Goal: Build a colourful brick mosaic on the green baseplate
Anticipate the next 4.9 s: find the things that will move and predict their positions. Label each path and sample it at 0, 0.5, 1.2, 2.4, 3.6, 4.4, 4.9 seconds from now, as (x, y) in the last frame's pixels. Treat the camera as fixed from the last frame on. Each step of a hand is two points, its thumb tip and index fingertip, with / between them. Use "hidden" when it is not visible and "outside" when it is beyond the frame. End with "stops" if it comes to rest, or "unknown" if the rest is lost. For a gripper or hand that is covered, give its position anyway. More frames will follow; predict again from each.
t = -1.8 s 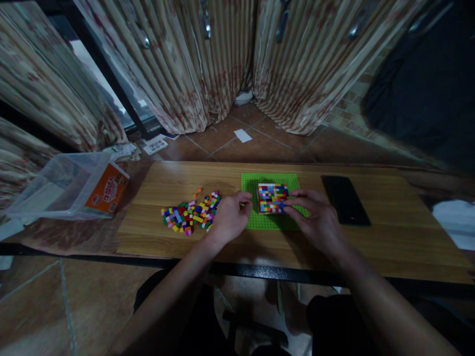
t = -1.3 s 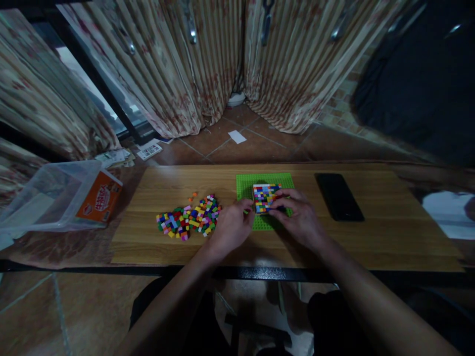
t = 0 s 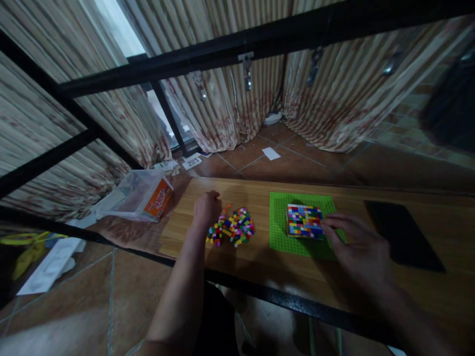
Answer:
small orange brick: (228, 205) (249, 214) (297, 236) (311, 231) (315, 226) (295, 235) (321, 227)
left hand: (220, 201)/(222, 196) (227, 208)/(230, 207) (302, 241)/(302, 238) (285, 234)/(286, 230) (288, 229)/(289, 222) (303, 248)/(305, 233) (268, 221)/(270, 217)
right hand: (324, 227)/(321, 225) (316, 233)/(313, 229) (305, 240)/(292, 230) (315, 233)/(313, 232) (315, 229)/(316, 227) (305, 245)/(293, 237) (327, 233)/(322, 229)

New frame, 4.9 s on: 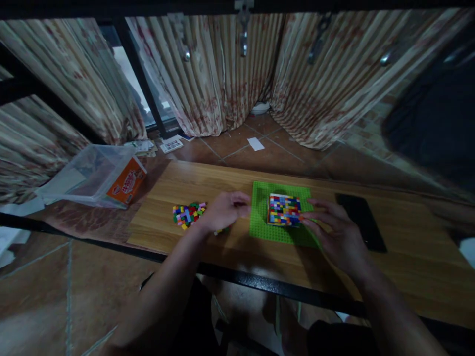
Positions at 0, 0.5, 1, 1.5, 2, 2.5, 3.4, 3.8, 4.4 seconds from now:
small orange brick: (301, 217) (293, 221) (294, 222) (291, 222) hidden hidden hidden hidden hidden
small pink brick: hidden hidden hidden hidden hidden hidden (278, 220) (287, 220) (289, 220)
left hand: (252, 210)/(253, 206) (205, 202)/(207, 200) (206, 205)/(208, 204) (207, 205)/(209, 204) (231, 204)/(228, 195) (229, 207)/(231, 205) (277, 225)/(281, 217) (284, 225)/(287, 215) (291, 225)/(286, 234)
right hand: (306, 223)/(301, 219) (296, 224)/(294, 224) (294, 222)/(297, 223) (295, 222)/(297, 223) (283, 227)/(286, 199) (279, 225)/(275, 209) (285, 226)/(279, 212) (288, 225)/(284, 221) (291, 223)/(286, 223)

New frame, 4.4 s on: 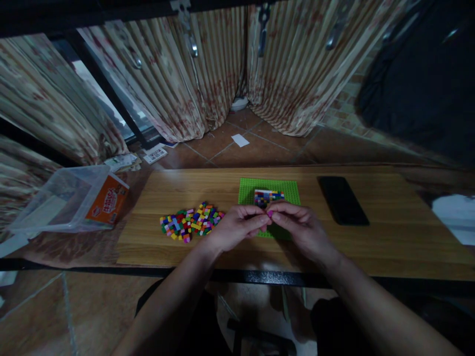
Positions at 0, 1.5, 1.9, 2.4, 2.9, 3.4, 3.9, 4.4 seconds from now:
small pink brick: (269, 213) (277, 216) (277, 219) (277, 219) hidden hidden hidden hidden
left hand: (271, 218)/(269, 227) (259, 210)/(257, 219) (259, 210)/(256, 219) (261, 214)/(260, 220) (270, 221)/(269, 227) (272, 217)/(267, 231) (272, 221)/(275, 235) (266, 218)/(266, 227)
right hand: (271, 216)/(267, 216) (280, 219)/(275, 221) (280, 219)/(281, 222) (279, 219)/(279, 226) (271, 228)/(264, 219) (274, 227)/(269, 220) (285, 219)/(280, 216) (284, 220)/(282, 220)

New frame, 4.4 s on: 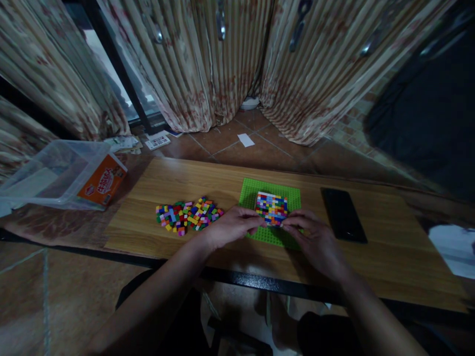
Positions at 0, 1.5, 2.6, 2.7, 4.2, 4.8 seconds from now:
small green brick: hidden (262, 232) (274, 237) (285, 228) (284, 222) hidden
small white brick: hidden (259, 234) (269, 237) (268, 237) hidden (252, 208)
left hand: (268, 221)/(266, 231) (266, 207)/(281, 223) (274, 238)/(267, 244) (273, 238)/(266, 245) (257, 214)/(256, 222) (257, 211)/(254, 217)
right hand: (285, 226)/(282, 226) (266, 239)/(256, 228) (277, 238)/(273, 236) (287, 230)/(283, 226) (283, 226)/(287, 224) (294, 217)/(298, 221)

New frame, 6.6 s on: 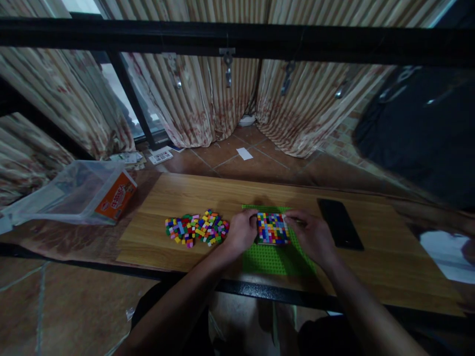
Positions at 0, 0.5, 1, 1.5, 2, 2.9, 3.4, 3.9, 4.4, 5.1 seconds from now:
left hand: (254, 218)/(261, 215) (274, 238)/(267, 214) (275, 238)/(267, 216) (264, 231)/(261, 221) (175, 183)/(179, 178) (254, 213)/(257, 214) (272, 216)/(276, 214) (265, 216)/(272, 214) (257, 217)/(263, 215) (258, 226)/(265, 215)
right hand: (284, 218)/(280, 219) (266, 212)/(262, 217) (264, 211)/(263, 218) (265, 212)/(262, 212) (203, 217)/(199, 219) (252, 222)/(252, 216) unknown

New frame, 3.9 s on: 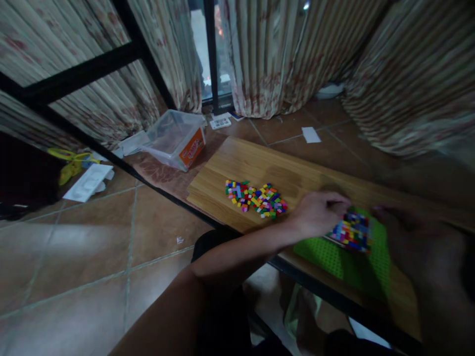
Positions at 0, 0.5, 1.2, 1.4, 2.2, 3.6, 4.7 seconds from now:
left hand: (344, 207)/(354, 208) (328, 204)/(336, 205) (327, 215)/(337, 206) (327, 215)/(339, 206) (325, 202)/(332, 193) (334, 202)/(340, 199) (328, 208)/(338, 206)
right hand: (377, 213)/(374, 210) (358, 207)/(353, 205) (340, 205)/(338, 203) (340, 205)/(336, 203) (355, 208)/(348, 199) (371, 211)/(359, 207) (344, 206)/(339, 205)

